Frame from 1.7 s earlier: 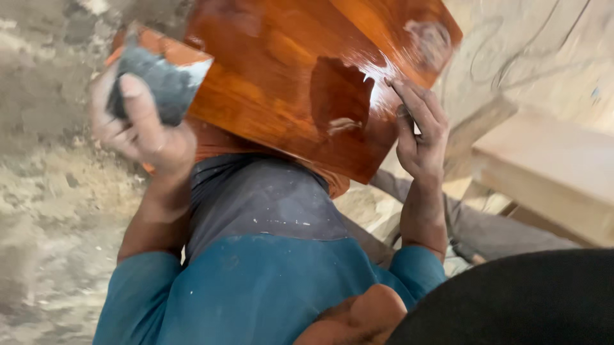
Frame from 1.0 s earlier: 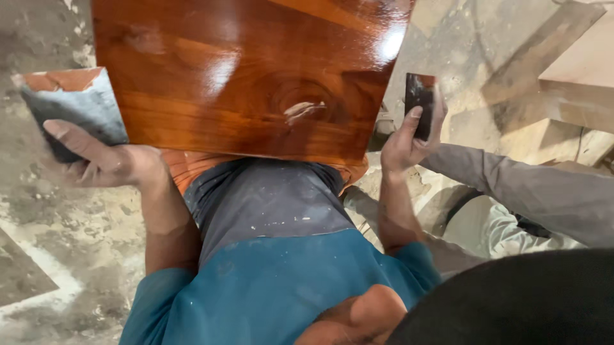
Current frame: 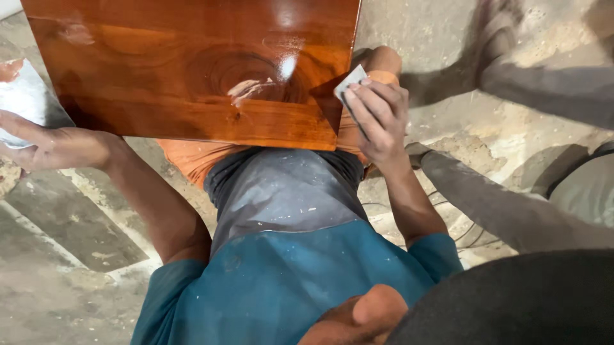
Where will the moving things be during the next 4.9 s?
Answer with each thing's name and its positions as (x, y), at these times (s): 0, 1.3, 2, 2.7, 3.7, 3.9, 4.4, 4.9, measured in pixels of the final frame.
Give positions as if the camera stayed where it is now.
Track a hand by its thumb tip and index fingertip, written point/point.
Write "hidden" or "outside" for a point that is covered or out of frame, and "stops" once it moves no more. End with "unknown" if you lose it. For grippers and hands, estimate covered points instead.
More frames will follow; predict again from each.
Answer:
glossy reddish wooden cabinet: (197, 46) (206, 55) (210, 57) (200, 31) (168, 10) (167, 13) (177, 21) (174, 20)
wide metal scraper loaded with orange putty: (24, 103) (52, 103) (61, 98) (46, 92) outside stops
small dark metal scraper: (353, 94) (373, 114) (346, 124) (337, 140) (359, 89) (367, 99) (339, 90) (359, 93)
left hand: (5, 121)/outside (29, 120)/(61, 125) (42, 121)/(88, 134) (23, 110)/(68, 129) outside outside outside outside
right hand: (354, 112)/(350, 95) (383, 132)/(358, 110) (356, 135)/(332, 114) (355, 151)/(332, 131) (360, 97)/(367, 85) (367, 105)/(375, 94) (337, 109)/(337, 92) (359, 110)/(349, 95)

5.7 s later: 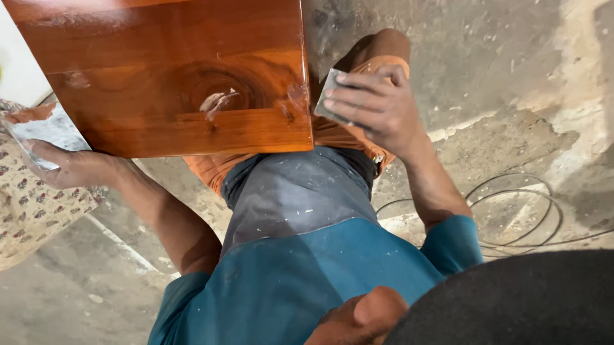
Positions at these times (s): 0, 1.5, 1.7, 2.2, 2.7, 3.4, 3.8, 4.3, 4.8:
glossy reddish wooden cabinet: (171, 50) (165, 54) (165, 51) (169, 55) (170, 57) (177, 63) (177, 65) (162, 63) (153, 65)
wide metal scraper loaded with orange putty: (46, 132) (44, 135) (42, 133) (42, 133) (44, 135) (50, 134) (56, 134) (37, 137) (31, 139)
small dark metal scraper: (338, 98) (334, 89) (318, 87) (332, 87) (325, 100) (314, 78) (319, 117) (324, 85) (320, 81)
left hand: (29, 144)/(16, 139) (21, 144)/(9, 141) (21, 145)/(11, 140) (25, 147)/(17, 136) (22, 146)/(14, 137) (30, 147)/(16, 140) (36, 146)/(25, 138) (15, 149)/(6, 141) (8, 150)/outside
right hand: (342, 106)/(328, 104) (329, 107)/(325, 93) (312, 104)/(311, 89) (334, 101)/(320, 89) (321, 116)/(311, 97) (319, 98)/(299, 83) (331, 134)/(311, 125) (335, 94)/(316, 93) (318, 93)/(307, 93)

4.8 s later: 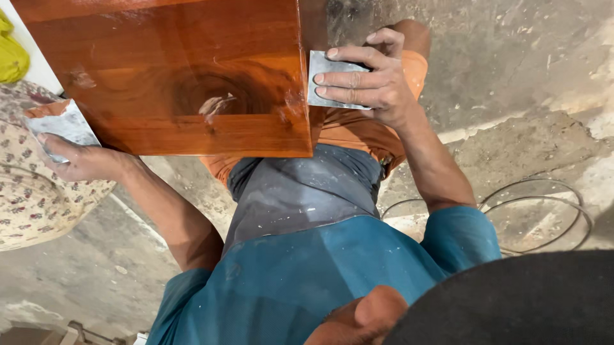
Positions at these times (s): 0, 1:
glossy reddish wooden cabinet: (173, 56) (165, 41)
small dark metal scraper: (336, 80) (425, 68)
left hand: (40, 138)/(31, 133) (27, 149)/(23, 132)
right hand: (333, 93)/(322, 93) (421, 71)/(423, 61)

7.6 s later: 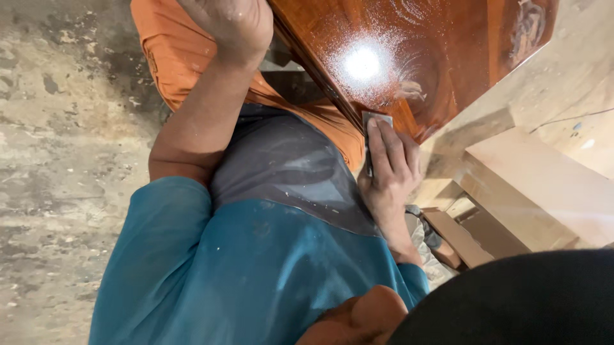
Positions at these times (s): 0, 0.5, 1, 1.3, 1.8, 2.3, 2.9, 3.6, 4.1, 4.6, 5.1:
glossy reddish wooden cabinet: hidden hidden hidden (401, 30) (397, 6) (392, 1) outside outside outside outside outside
small dark metal scraper: (377, 134) (384, 145) (368, 156) (410, 161) (385, 133) (362, 130) (352, 133) (457, 157) (460, 137) (453, 116) (468, 99)
right hand: (375, 149)/(372, 121) (384, 157)/(375, 127) (372, 158)/(364, 133) (402, 156)/(406, 137) (384, 146)/(385, 121) (355, 147)/(356, 108) (344, 149)/(347, 113) (453, 155)/(469, 143) (458, 135)/(474, 127) (450, 115)/(467, 103) (468, 93)/(485, 75)

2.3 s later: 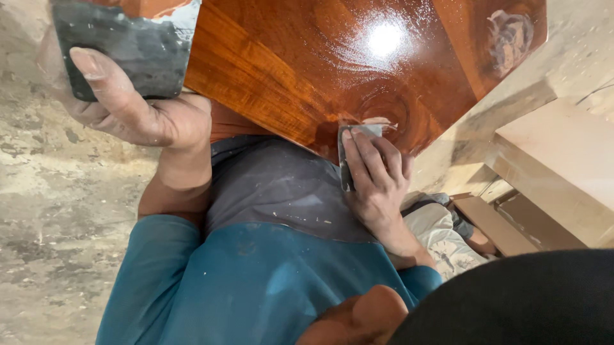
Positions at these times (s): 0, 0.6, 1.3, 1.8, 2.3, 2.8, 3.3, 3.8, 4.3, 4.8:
glossy reddish wooden cabinet: (350, 53) (351, 41) (331, 24) (326, 12) (322, 2) outside outside outside outside outside
wide metal scraper loaded with orange putty: (125, 46) (103, 34) (112, 77) (82, 49) (49, 18) outside outside outside hidden hidden
small dark metal scraper: (358, 151) (346, 158) (468, 163) (472, 140) (462, 118) (473, 105) outside outside (422, 93) (416, 122)
left hand: (172, 31)/(83, 62) (197, 25)/(67, 64) (149, 106)/(51, 113) unknown
right hand: (354, 166)/(347, 132) (341, 172)/(337, 140) (464, 160)/(482, 147) (470, 137)/(488, 128) (459, 117)/(478, 104) (473, 98)/(490, 77) outside (506, 18)/outside (424, 107)/(416, 76) (417, 131)/(405, 107)

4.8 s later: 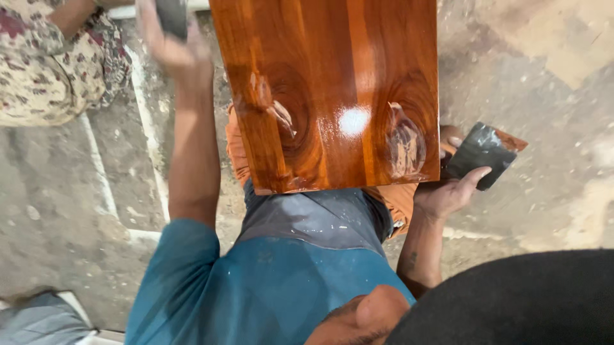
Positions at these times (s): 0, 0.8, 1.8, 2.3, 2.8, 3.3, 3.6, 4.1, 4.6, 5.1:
glossy reddish wooden cabinet: (331, 72) (313, 69) (283, 23) (308, 30) (309, 17) (291, 5) outside (224, 3) (214, 4) (271, 9)
wide metal scraper loaded with orange putty: hidden (208, 149) (141, 77) (168, 96) (181, 105) (206, 105) (201, 99) (191, 92) (188, 89) (200, 95)
small dark metal scraper: (485, 155) (466, 140) (421, 106) outside outside outside outside outside outside outside
right hand: (493, 168)/(461, 140) (466, 159)/(436, 127) (426, 111)/(423, 94) (457, 3)/outside outside outside outside outside outside outside

